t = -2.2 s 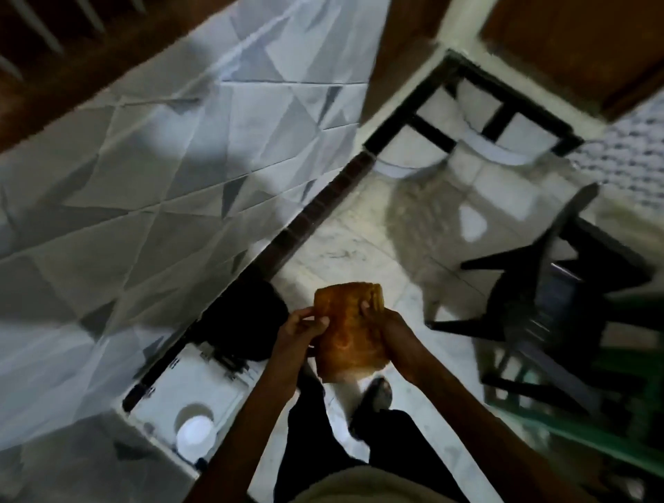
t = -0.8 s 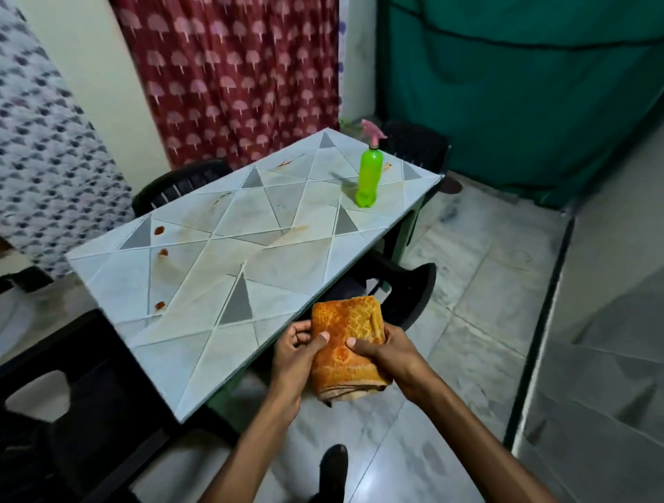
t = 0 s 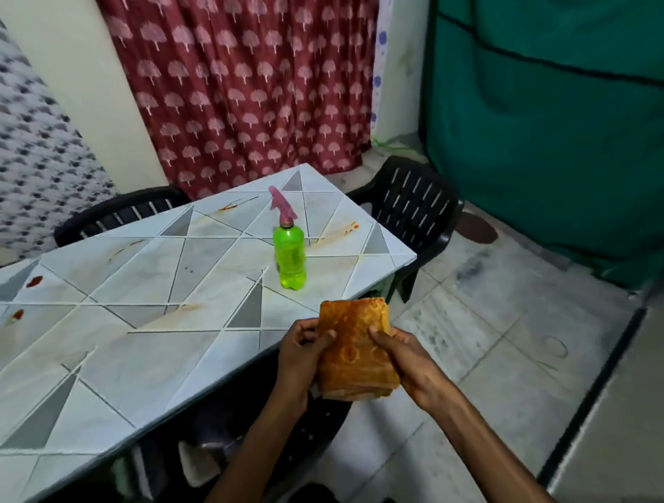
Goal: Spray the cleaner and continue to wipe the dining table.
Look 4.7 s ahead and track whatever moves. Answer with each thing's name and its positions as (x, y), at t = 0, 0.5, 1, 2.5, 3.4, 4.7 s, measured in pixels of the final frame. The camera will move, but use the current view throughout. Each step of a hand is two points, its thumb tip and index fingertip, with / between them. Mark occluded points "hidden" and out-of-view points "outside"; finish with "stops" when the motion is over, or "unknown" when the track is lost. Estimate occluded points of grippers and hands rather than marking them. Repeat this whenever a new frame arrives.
orange patterned cloth: (356, 347) (381, 265) (365, 239) (190, 322) (141, 338) (141, 338)
green spray bottle with pink nozzle: (289, 249) (289, 249) (289, 249) (289, 249) (289, 249) (316, 225)
left hand: (334, 334)/(325, 325) (364, 259)/(356, 256) (350, 239)/(342, 240) (164, 330)/(153, 323) (180, 331)/(175, 322) (284, 310)/(256, 305)
right hand: (370, 328)/(362, 335) (391, 238)/(379, 250) (367, 209)/(359, 228) (204, 318)/(198, 307) (222, 311)/(217, 309) (293, 196)/(284, 190)

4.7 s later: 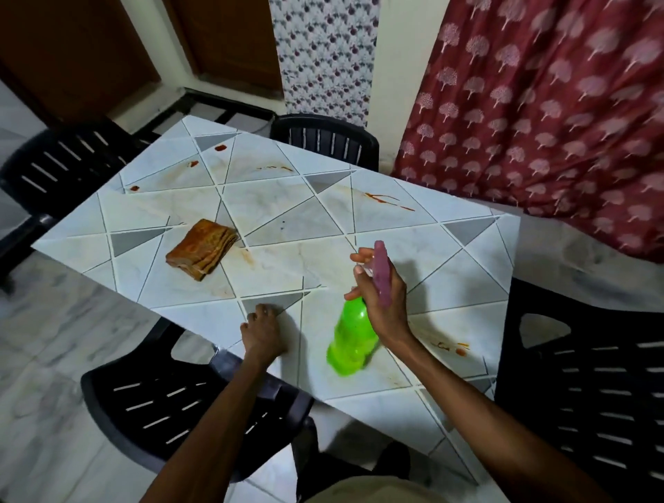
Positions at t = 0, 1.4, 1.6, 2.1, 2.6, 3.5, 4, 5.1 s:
green spray bottle with pink nozzle: (359, 322) (381, 270) (340, 263) (367, 308) (476, 377) (379, 402) (311, 422) outside
left hand: (285, 342)/(275, 311) (335, 236)/(317, 222) (309, 244)/(287, 230) (313, 256)/(287, 239) (384, 296)/(364, 257) (289, 338)/(255, 309) (237, 344)/(198, 311) (371, 429)/(343, 353)
right hand: (360, 268)/(366, 250) (396, 208)/(394, 202) (344, 202)/(339, 199) (352, 244)/(346, 249) (498, 303)/(497, 294) (360, 333)/(351, 304) (270, 367)/(256, 352) (483, 501)/(459, 451)

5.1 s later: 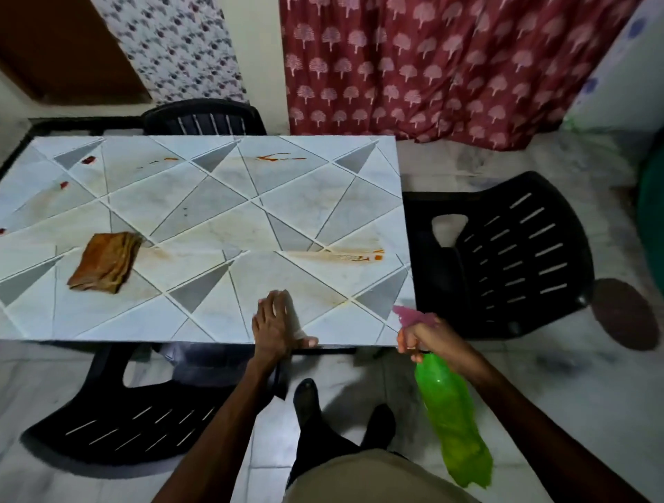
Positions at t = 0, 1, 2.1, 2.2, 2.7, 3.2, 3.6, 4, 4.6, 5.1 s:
orange patterned cloth: (105, 261) (105, 261) (105, 261) (105, 261) (105, 261) (105, 261) (105, 261) (105, 260) (139, 218) (305, 196)
green spray bottle with pink nozzle: (446, 404) (509, 444) (249, 214) (215, 202) (114, 176) (65, 151) (65, 149) (71, 154) stops
left hand: (321, 342)/(281, 296) (362, 352)/(341, 299) (212, 230)/(194, 220) (186, 223)/(170, 218) (100, 214)/(92, 219) (114, 221)/(89, 212) (116, 222)/(90, 213) (84, 232)/(84, 244) (123, 210)/(119, 217) (284, 175)/(278, 176)
right hand: (409, 343)/(388, 322) (463, 362)/(449, 349) (212, 176)/(207, 173) (176, 168)/(164, 157) (75, 146)/(65, 138) (13, 111)/(17, 105) (24, 141)/(43, 106) (115, 241)/(133, 240) (145, 209)/(151, 214) (329, 178)/(309, 191)

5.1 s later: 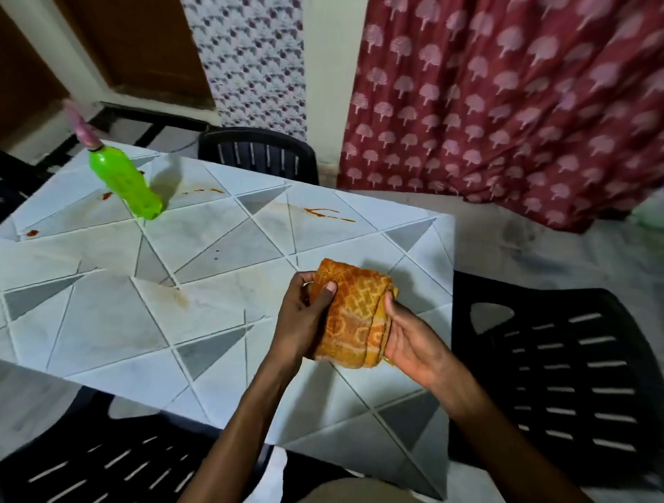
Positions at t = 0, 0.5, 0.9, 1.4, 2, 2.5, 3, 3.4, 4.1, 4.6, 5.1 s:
orange patterned cloth: (353, 313) (456, 349) (444, 331) (404, 308) (383, 288) (392, 309) (408, 331) (422, 336) (450, 348) (481, 309) (447, 254)
left hand: (335, 282)/(327, 277) (453, 320)/(433, 323) (398, 303)/(399, 303) (361, 268)/(362, 262) (398, 243)/(409, 222) (355, 285)/(379, 316) (380, 305)/(367, 279) (393, 309)/(368, 259) (408, 334)/(412, 317) (453, 280)/(434, 289) (418, 234)/(406, 237)
right hand: (385, 292)/(357, 295) (456, 323)/(428, 321) (473, 297)/(452, 305) (432, 308)/(432, 307) (385, 301)/(379, 290) (408, 299)/(396, 287) (420, 316)/(416, 311) (432, 325)/(429, 322) (464, 351)/(466, 330) (502, 280)/(476, 284) (451, 252)/(449, 245)

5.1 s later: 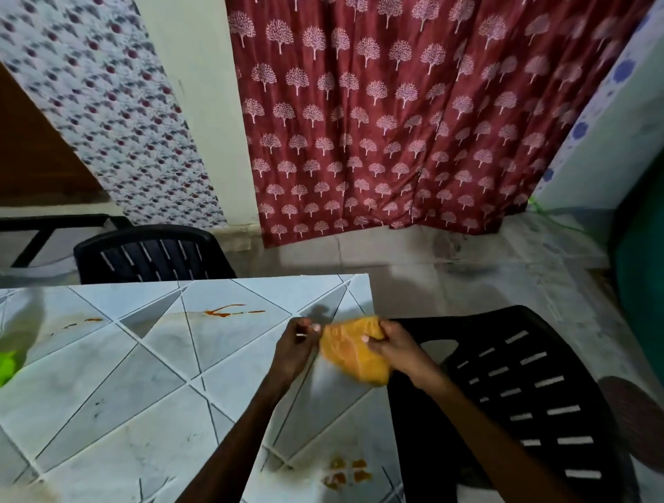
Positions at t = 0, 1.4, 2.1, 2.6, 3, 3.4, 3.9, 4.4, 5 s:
orange patterned cloth: (354, 349) (348, 300) (345, 302) (359, 288) (330, 341) (338, 287) (327, 382) (266, 349) (285, 289)
left hand: (323, 328)/(315, 329) (304, 342)/(292, 315) (297, 338)/(291, 316) (295, 336)/(292, 315) (290, 335)/(288, 315) (289, 336)/(286, 316) (275, 334)/(273, 315) (231, 367)/(221, 339) (221, 361)/(217, 338)
right hand: (361, 339)/(358, 330) (332, 303)/(341, 280) (326, 306)/(335, 283) (343, 293)/(353, 273) (315, 346)/(317, 316) (320, 288)/(333, 272) (316, 390)/(317, 354) (251, 357)/(252, 326) (265, 292)/(280, 272)

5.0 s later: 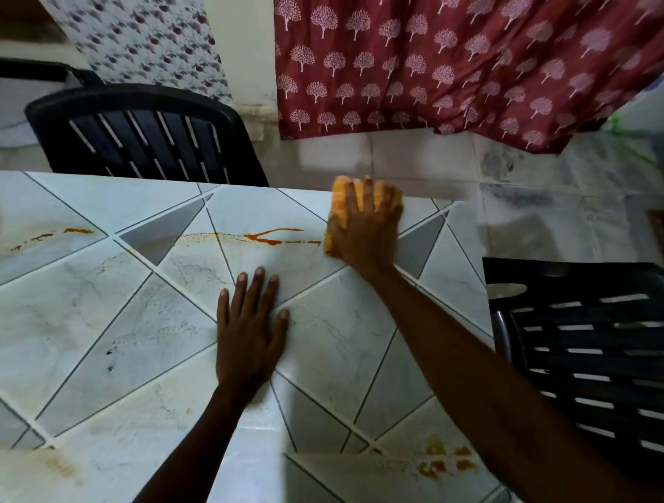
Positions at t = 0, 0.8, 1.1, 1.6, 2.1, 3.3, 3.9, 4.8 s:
orange patterned cloth: (361, 214) (311, 233) (348, 347) (323, 235) (353, 295) (289, 286) (288, 297) (179, 244)
left hand: (281, 311)/(271, 277) (263, 307)/(258, 274) (268, 305)/(261, 277) (263, 306)/(255, 274) (240, 316)/(238, 282) (185, 318)/(177, 282) (140, 320)/(130, 290) (110, 330)/(109, 299)
right hand: (334, 216)/(353, 186) (283, 243)/(297, 205) (332, 356)/(325, 314) (293, 243)/(303, 203) (331, 301)/(336, 261) (288, 303)/(261, 267) (284, 308)/(265, 268) (152, 254)/(159, 211)

